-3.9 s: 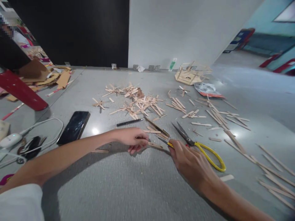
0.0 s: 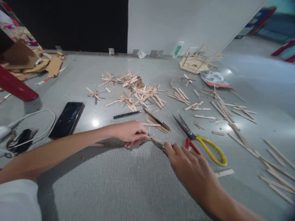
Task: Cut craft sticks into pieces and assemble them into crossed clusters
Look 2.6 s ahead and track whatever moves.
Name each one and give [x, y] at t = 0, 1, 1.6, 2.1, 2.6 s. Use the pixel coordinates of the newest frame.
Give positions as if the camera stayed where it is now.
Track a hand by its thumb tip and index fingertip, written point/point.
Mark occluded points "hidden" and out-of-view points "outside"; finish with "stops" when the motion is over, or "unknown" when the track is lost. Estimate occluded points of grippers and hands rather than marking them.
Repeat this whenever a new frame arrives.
yellow utility knife: [172, 151] hidden [217, 136] stops
slim dark gold craft knife: [157, 120] [157, 120] [168, 114] [156, 140] [155, 140]
right hand: [178, 150]/[169, 150] [196, 121]/[194, 120] [170, 121]/[167, 122] [174, 147]/[158, 137] [173, 147]/[157, 138]

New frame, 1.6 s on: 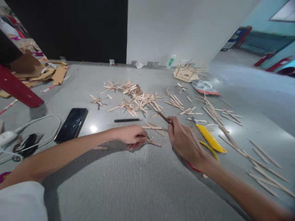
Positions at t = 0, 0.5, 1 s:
slim dark gold craft knife: [165, 118] [155, 142] [155, 142]
right hand: [168, 125]/[165, 125] [172, 149]/[158, 140] [172, 149]/[156, 140]

